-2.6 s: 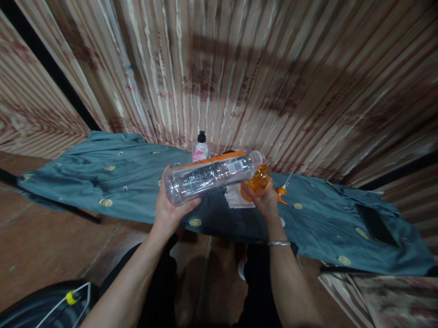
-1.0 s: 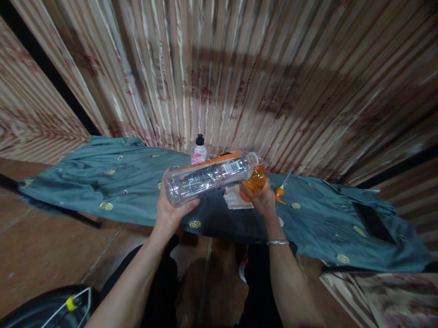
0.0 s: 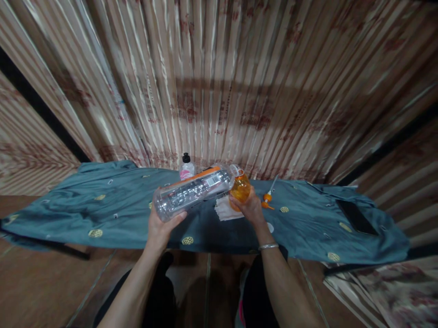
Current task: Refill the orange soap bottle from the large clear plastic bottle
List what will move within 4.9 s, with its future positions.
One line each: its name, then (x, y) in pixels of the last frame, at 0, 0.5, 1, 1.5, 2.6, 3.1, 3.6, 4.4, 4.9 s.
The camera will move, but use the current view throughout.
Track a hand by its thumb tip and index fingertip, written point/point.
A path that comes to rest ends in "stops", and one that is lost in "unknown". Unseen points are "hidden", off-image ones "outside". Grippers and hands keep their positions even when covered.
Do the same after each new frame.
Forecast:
large clear plastic bottle: (194, 192) (194, 195) (193, 199) stops
left hand: (187, 210)/(166, 188) (185, 212)/(165, 191) (183, 215)/(161, 193) (184, 214)/(165, 195) (191, 214)/(158, 190) (189, 213)/(159, 191) (191, 212)/(159, 188) (191, 214)/(170, 202) (189, 220)/(166, 200)

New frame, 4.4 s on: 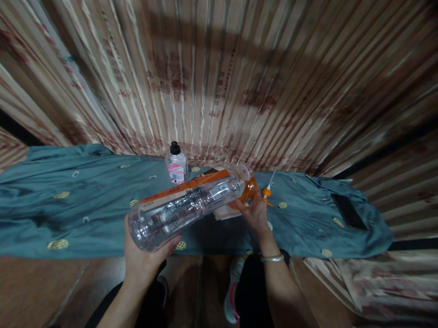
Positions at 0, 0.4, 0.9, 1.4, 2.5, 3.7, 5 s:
left hand: (181, 230)/(153, 210) (179, 234)/(147, 205) (178, 234)/(143, 205) (175, 234)/(140, 205) unknown

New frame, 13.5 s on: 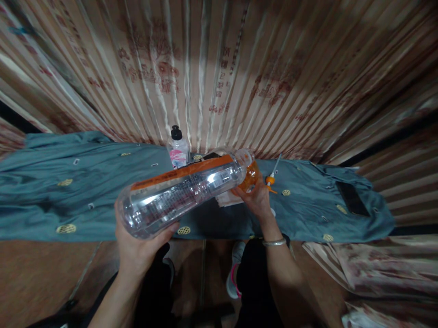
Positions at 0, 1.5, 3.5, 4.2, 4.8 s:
left hand: (179, 222)/(140, 196) (177, 222)/(138, 189) (178, 220)/(142, 191) (178, 221)/(141, 191) (177, 225)/(133, 190)

